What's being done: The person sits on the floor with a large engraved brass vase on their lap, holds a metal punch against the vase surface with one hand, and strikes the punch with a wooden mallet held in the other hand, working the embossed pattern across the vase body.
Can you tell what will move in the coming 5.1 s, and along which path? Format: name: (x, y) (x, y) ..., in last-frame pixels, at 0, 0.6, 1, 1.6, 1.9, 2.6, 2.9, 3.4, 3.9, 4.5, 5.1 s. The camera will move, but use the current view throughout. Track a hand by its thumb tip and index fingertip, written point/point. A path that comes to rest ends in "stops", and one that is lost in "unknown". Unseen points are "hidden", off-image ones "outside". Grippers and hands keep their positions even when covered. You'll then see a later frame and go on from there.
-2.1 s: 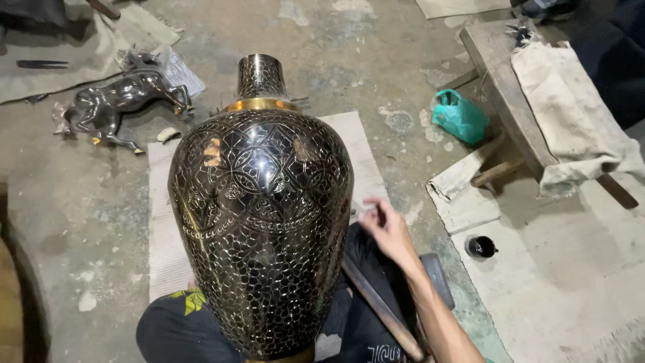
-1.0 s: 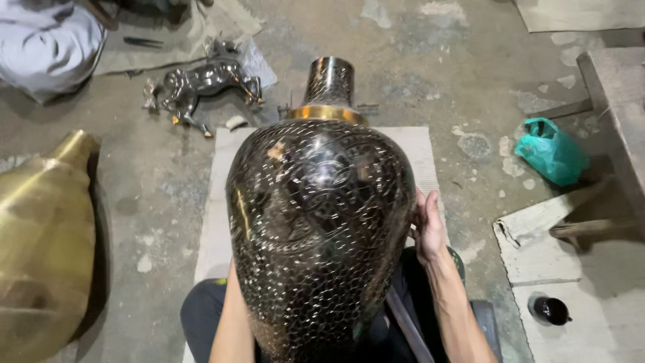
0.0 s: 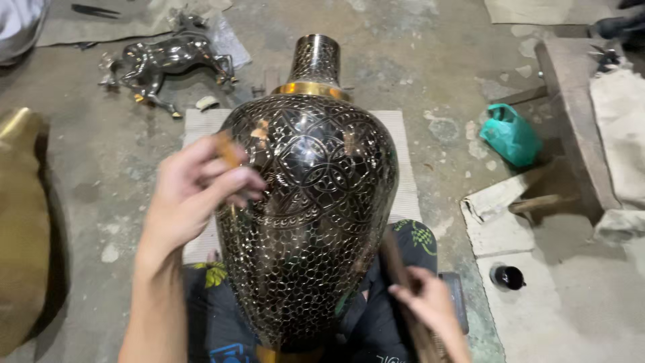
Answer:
orange-handled metal punch: (231, 156) (338, 144) (346, 144) (349, 150) (317, 144) (321, 153) (320, 155) (315, 154) stops
flat dark wooden mallet: (406, 287) (442, 204) (446, 167) (485, 115) (423, 162) (414, 124) (391, 122) (402, 136) (352, 81) (337, 73) (338, 114)
left hand: (242, 173)/(244, 155) (334, 170)/(347, 128) (342, 171)/(362, 132) (342, 172)/(361, 140) (333, 159)/(325, 140) (334, 171)/(324, 138) (333, 171)/(325, 147) (333, 168)/(317, 135) (326, 167)/(314, 139) (326, 169)/(317, 145) (326, 167)/(320, 149)
right hand: (391, 285)/(407, 264) (427, 247)/(437, 226) (445, 210)/(458, 174) (454, 186)/(471, 140) (455, 207)/(456, 159) (478, 139)/(458, 85) (466, 129)/(430, 89) (474, 149)/(442, 106) (446, 125)/(420, 80) (420, 116)/(391, 75) (429, 120)/(389, 74)

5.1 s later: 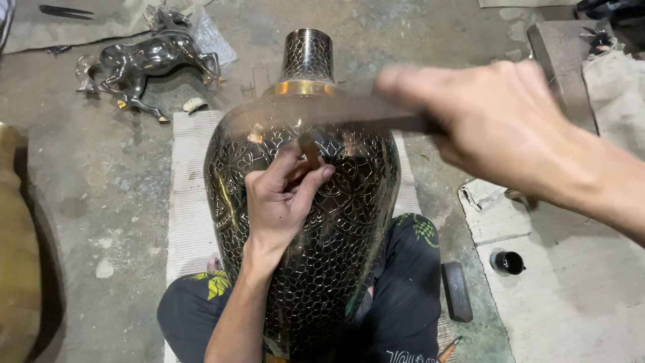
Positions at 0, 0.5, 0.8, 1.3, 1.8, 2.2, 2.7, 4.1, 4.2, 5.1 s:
orange-handled metal punch: (310, 153) (312, 154) (312, 153) (323, 144) (344, 145) (349, 148) (338, 145) (343, 140) stops
flat dark wooden mallet: (341, 116) (334, 88) (372, 41) (404, 110) (435, 128) (501, 89) (448, 127) (450, 82) (414, 123) (460, 106)
left hand: (327, 168)/(319, 149) (326, 170)/(321, 156) (327, 170)/(319, 146) (338, 161)/(333, 128) (345, 170)/(351, 127) (353, 173)/(359, 138) (349, 168)/(352, 130) stops
right hand: (431, 114)/(388, 69) (428, 109)/(384, 72) (430, 108)/(394, 65) (479, 154)/(449, 108) (489, 166)/(473, 126) (477, 162)/(477, 110) (484, 188)/(474, 133) (487, 153)/(464, 100) (485, 154)/(461, 100) (483, 157)/(462, 110)

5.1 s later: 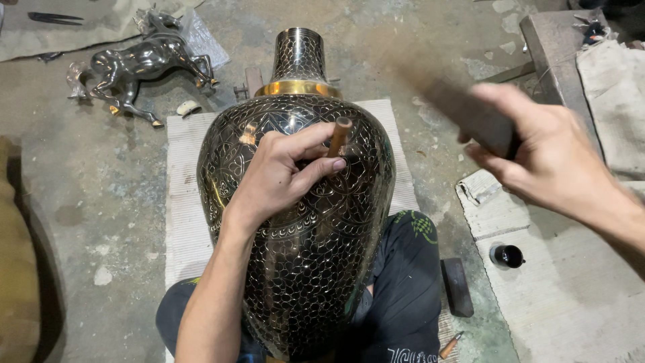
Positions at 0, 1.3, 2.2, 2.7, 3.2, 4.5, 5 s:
orange-handled metal punch: (338, 140) (369, 168) (372, 167) (373, 166) (373, 165) (375, 168) (369, 170)
flat dark wooden mallet: (453, 101) (448, 203) (450, 193) (500, 167) (457, 193) (448, 197) (491, 174)
left hand: (340, 165)/(346, 125) (359, 190)/(388, 167) (364, 191)/(387, 165) (362, 189)/(384, 166) (363, 189)/(387, 162) (363, 188)/(387, 166) (360, 193)/(380, 172)
right hand: (478, 151)/(455, 104) (459, 240)/(474, 200) (466, 234)/(483, 193) (465, 231)/(487, 189) (469, 230)/(480, 191) (472, 231)/(492, 188) (460, 234)/(473, 192)

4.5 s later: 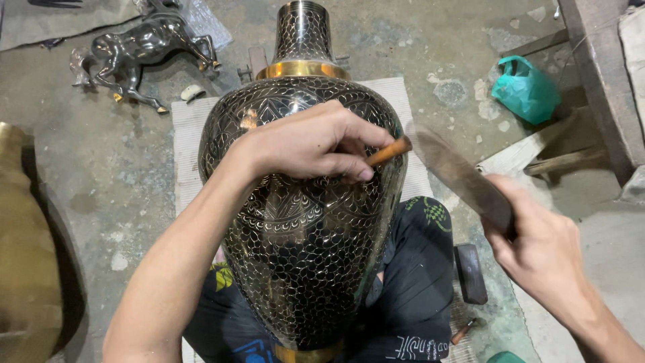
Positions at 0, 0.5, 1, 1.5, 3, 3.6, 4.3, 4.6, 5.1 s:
orange-handled metal punch: (385, 153) (379, 155) (330, 109) (322, 158) (389, 167) stops
flat dark wooden mallet: (464, 182) (512, 157) (479, 192) (427, 222) (514, 174) (514, 178) (484, 204) (496, 216) (506, 197)
left hand: (372, 175)/(397, 151) (369, 180)/(390, 158) (348, 130)/(341, 116) (332, 179)/(334, 156) (379, 191)/(395, 158) (379, 192)/(398, 160) (379, 193)/(400, 166) (376, 191)/(400, 162) (379, 189)/(401, 159)
right hand: (488, 218)/(513, 172) (475, 221)/(491, 177) (474, 236)/(490, 195) (418, 260)/(439, 227) (495, 239)/(512, 218) (499, 249)/(512, 209) (498, 253)/(506, 225) (496, 256)/(502, 221) (501, 246)/(515, 217)

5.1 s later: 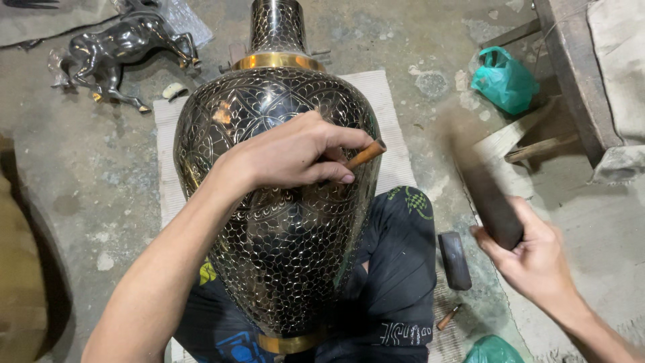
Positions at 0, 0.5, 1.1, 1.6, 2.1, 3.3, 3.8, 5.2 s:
orange-handled metal punch: (362, 156) (362, 151) (351, 140) (353, 143) (294, 110) (346, 152) (349, 154) (350, 157)
flat dark wooden mallet: (484, 184) (450, 186) (486, 153) (450, 169) (486, 156) (440, 194) (455, 170) (480, 157)
left hand: (356, 179)/(376, 148) (355, 173)/(376, 146) (348, 163)/(359, 131) (348, 169)/(357, 141) (315, 136)/(310, 108) (342, 172)/(354, 134) (347, 176)/(356, 137) (348, 179)/(359, 140)
right hand: (479, 232)/(492, 203) (488, 243)/(488, 208) (479, 215)/(495, 192) (496, 224)/(493, 186) (467, 220)/(481, 197) (409, 239)/(420, 237) (464, 212)/(475, 186) (484, 214)/(496, 181)

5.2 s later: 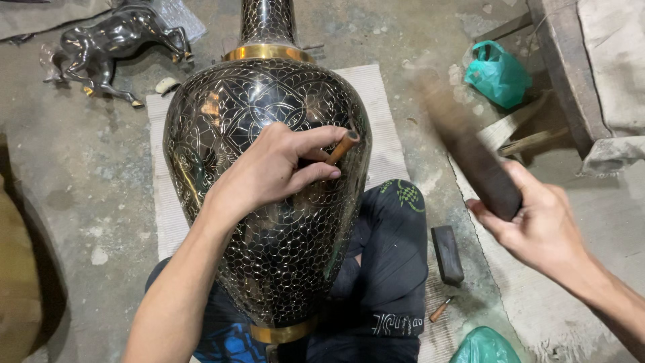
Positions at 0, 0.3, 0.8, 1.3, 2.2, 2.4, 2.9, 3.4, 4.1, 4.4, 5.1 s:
orange-handled metal punch: (341, 149) (339, 151) (340, 147) (334, 139) (300, 120) (304, 132) (287, 153) (285, 155) (281, 158) (287, 159) hidden
flat dark wooden mallet: (471, 149) (433, 165) (467, 141) (433, 156) (432, 145) (439, 129) (396, 143) (382, 139) (360, 117) (384, 125) (379, 135)
left hand: (338, 171)/(349, 133) (337, 170)/(347, 134) (337, 167)/(346, 130) (336, 160)/(349, 119) (315, 133)/(314, 105) (312, 150)/(304, 115) (304, 159)/(286, 132) (294, 162)/(281, 148) (292, 166)/(284, 156) (295, 166)/(280, 136) (293, 166)/(288, 139)
right hand: (474, 206)/(486, 172) (490, 212)/(477, 175) (480, 205)/(489, 171) (489, 208)/(484, 174) (481, 194)/(481, 162) (436, 197)/(445, 158) (454, 181)/(440, 130) (482, 141)/(452, 94) (478, 134)/(439, 78) (490, 135)/(450, 80) (487, 134)/(440, 89)

